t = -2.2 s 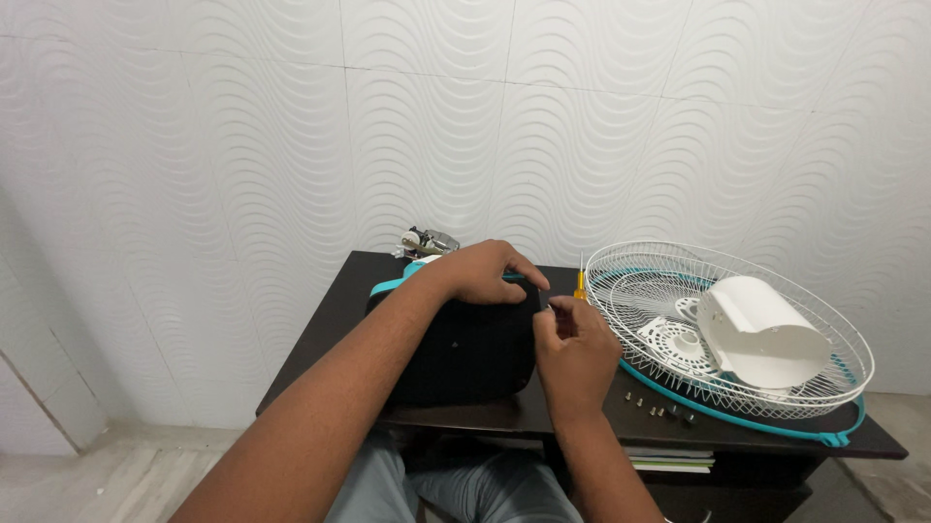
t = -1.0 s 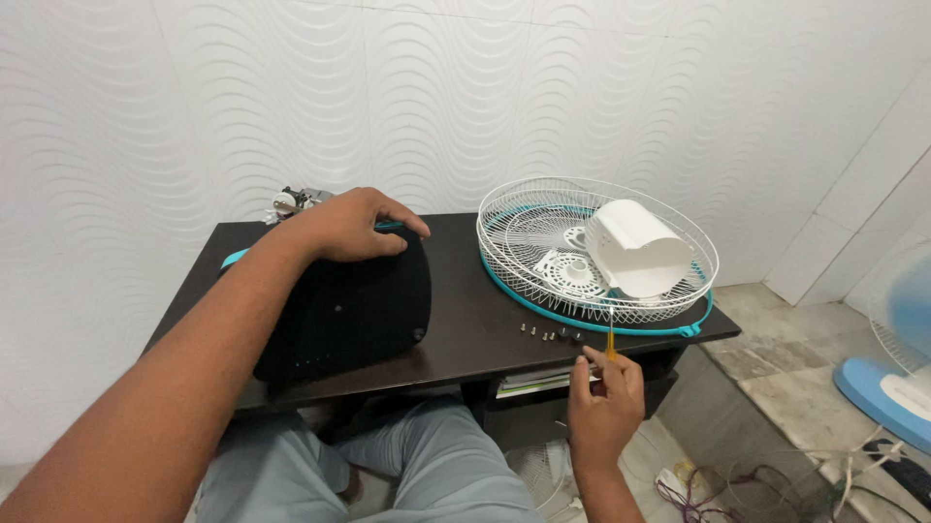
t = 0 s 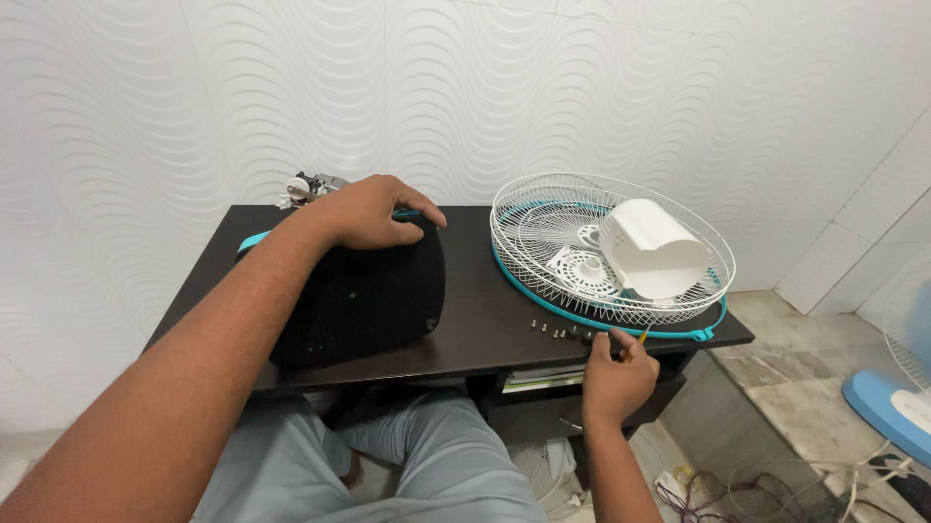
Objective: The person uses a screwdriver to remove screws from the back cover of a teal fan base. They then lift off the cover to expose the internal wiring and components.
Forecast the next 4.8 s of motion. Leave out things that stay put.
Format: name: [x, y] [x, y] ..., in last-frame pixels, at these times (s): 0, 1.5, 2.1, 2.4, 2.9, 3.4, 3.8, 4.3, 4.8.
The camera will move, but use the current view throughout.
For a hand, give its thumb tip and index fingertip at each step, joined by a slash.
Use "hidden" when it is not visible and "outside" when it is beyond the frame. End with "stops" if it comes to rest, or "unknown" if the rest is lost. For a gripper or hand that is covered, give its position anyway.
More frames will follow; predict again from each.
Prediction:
yellow-handled screwdriver: [642, 338] [449, 301] [450, 300] [449, 306] [475, 286] [478, 285] [464, 295] stops
left hand: [411, 238]/[440, 227] [398, 252]/[428, 207] [285, 329]/[234, 301] [278, 319]/[239, 284] [286, 332]/[238, 293] [273, 348]/[244, 309] [285, 351]/[256, 328] [272, 341]/[251, 324] [264, 317]/[242, 330]
right hand: [601, 337]/[617, 332] [414, 301]/[432, 295] [411, 291]/[435, 288] [411, 300]/[437, 285] [418, 303]/[446, 286] [418, 304]/[447, 293] [412, 301]/[453, 286] [418, 304]/[447, 299] [414, 305]/[441, 305]

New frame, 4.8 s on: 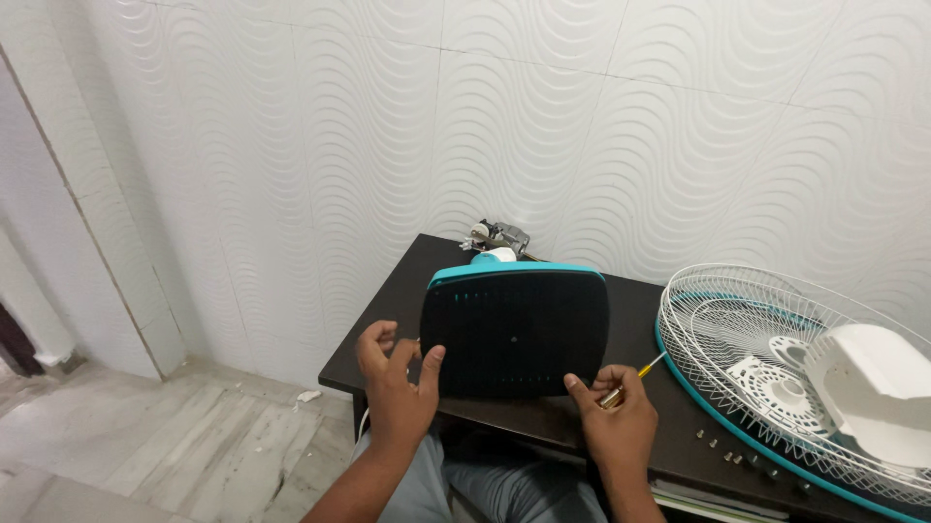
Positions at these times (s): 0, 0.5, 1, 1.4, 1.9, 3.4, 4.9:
yellow-handled screwdriver: [628, 381] [626, 380] [644, 383] [635, 385] [633, 385] [625, 446] [611, 442]
left hand: [441, 348]/[419, 352] [436, 338]/[415, 331] [445, 343]/[435, 342] [441, 345]/[420, 327] [511, 328]/[506, 283] [590, 353]/[578, 258] [591, 350]/[578, 256]
right hand: [568, 376]/[595, 385] [569, 379]/[594, 383] [579, 379]/[599, 380] [575, 385]/[588, 393] [577, 380]/[595, 389] [641, 424]/[613, 403] [598, 424]/[601, 417]

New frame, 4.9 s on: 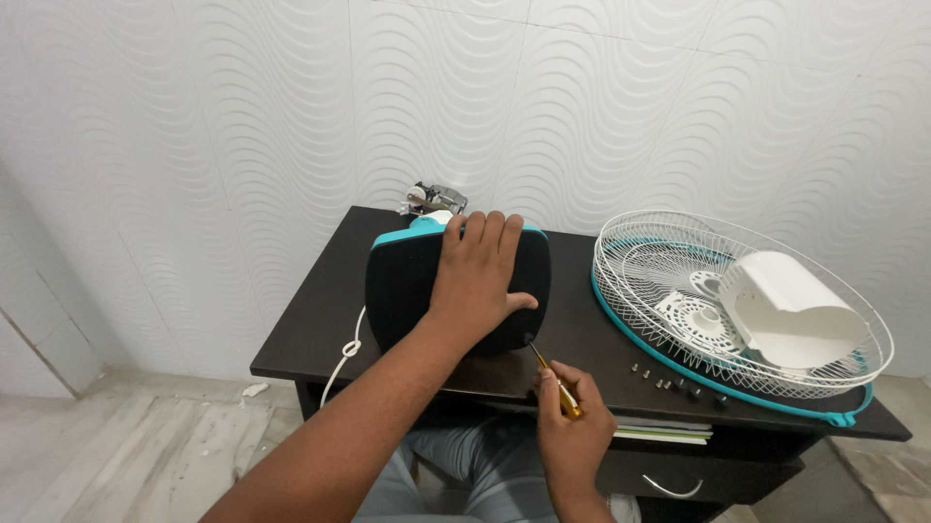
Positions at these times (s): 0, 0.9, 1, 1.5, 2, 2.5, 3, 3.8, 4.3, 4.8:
yellow-handled screwdriver: [560, 388] [559, 392] [558, 389] [557, 388] [552, 385] [552, 376] [539, 371] stops
right hand: [546, 373]/[549, 366] [548, 371]/[549, 365] [549, 372]/[548, 367] [545, 371]/[551, 367] [539, 370]/[538, 370] [555, 365]/[539, 376] [526, 374]/[538, 362] [536, 374]/[547, 378] [531, 379]/[537, 364] [539, 369]/[545, 355]

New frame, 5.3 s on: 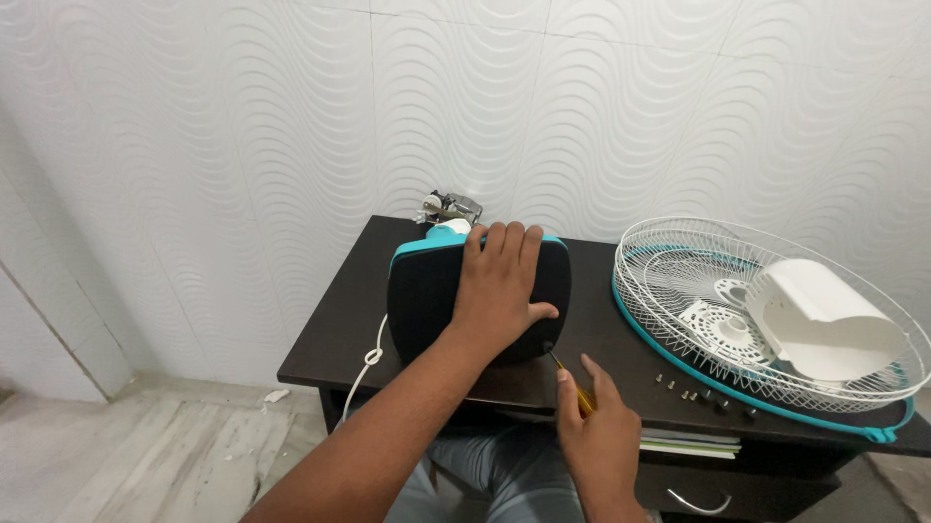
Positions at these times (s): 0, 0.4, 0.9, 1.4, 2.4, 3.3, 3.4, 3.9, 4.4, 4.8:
yellow-handled screwdriver: [573, 386] [567, 377] [569, 379] [576, 384] [577, 387] [575, 388] [574, 388] [574, 385] [618, 358] [577, 329]
right hand: [565, 378]/[578, 370] [561, 389]/[568, 369] [561, 379]/[572, 374] [567, 374]/[574, 376] [568, 372]/[571, 380] [561, 377]/[575, 369] [564, 375]/[571, 371] [562, 376]/[575, 364] [593, 382]/[588, 353] [538, 347]/[560, 356]

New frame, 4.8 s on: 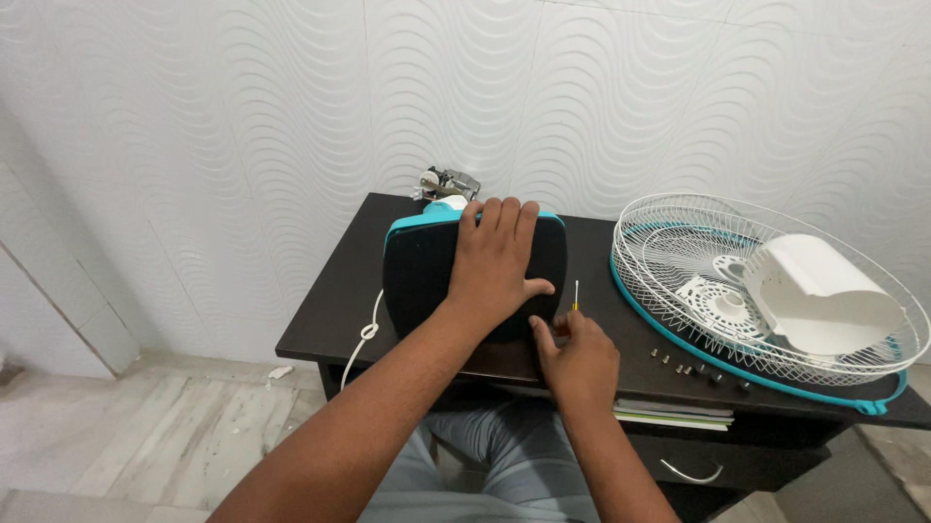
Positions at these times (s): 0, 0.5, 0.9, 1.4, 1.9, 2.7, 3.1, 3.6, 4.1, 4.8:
yellow-handled screwdriver: [575, 305] [569, 304] [582, 305] [564, 311] [568, 307] [580, 307] [623, 357] [746, 411] [751, 402] [749, 421]
screw with black rubber foot: [545, 324] [545, 325] [546, 326] [545, 326] [550, 332] [556, 330] [595, 343] [719, 398] [710, 386] [712, 383]
right hand: [535, 322]/[557, 332] [535, 330]/[549, 332] [537, 329]/[559, 323] [536, 328]/[550, 334] [539, 332]/[553, 337] [547, 330]/[562, 337] [596, 347]/[601, 342] [716, 402]/[712, 399] [715, 383]/[711, 386] [711, 387]/[706, 396]

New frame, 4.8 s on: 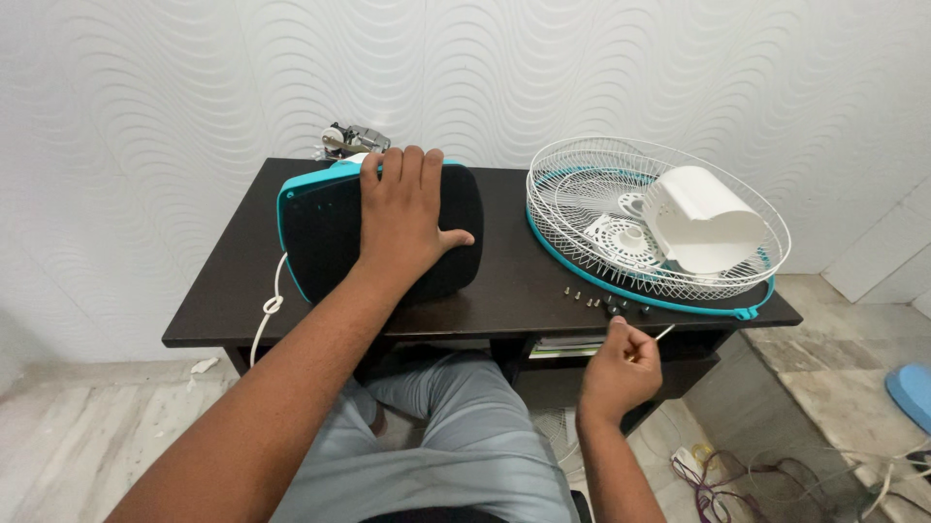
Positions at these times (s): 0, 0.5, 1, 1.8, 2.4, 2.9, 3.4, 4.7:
yellow-handled screwdriver: [650, 343] [485, 247] [488, 249] [519, 319] [606, 267] [720, 199] [612, 214] [626, 214]
black base cover plate: [381, 238] [387, 239] [404, 234] [416, 263] [436, 236] [623, 118] [596, 209] [603, 207]
teal fan base with motor: [371, 219] [376, 220] [351, 216] [358, 225] [339, 234] [367, 231] [367, 226] [360, 236]
white plastic motor housing: [701, 219] [701, 219] [701, 219] [701, 219] [701, 219] [709, 218] [717, 218] [738, 210]
left hand: [469, 242]/[431, 153] [467, 243]/[428, 153] [411, 233]/[360, 155] [260, 227]/[308, 240] [257, 227]/[310, 247] [268, 227]/[316, 248] [265, 222]/[315, 244] [257, 230]/[307, 250]
right hand: [617, 318]/[614, 327] [440, 270]/[472, 282] [448, 270]/[477, 290] [496, 273]/[497, 280] [523, 259]/[522, 269] [682, 183]/[671, 186] [589, 229]/[590, 216] [599, 231]/[602, 224]

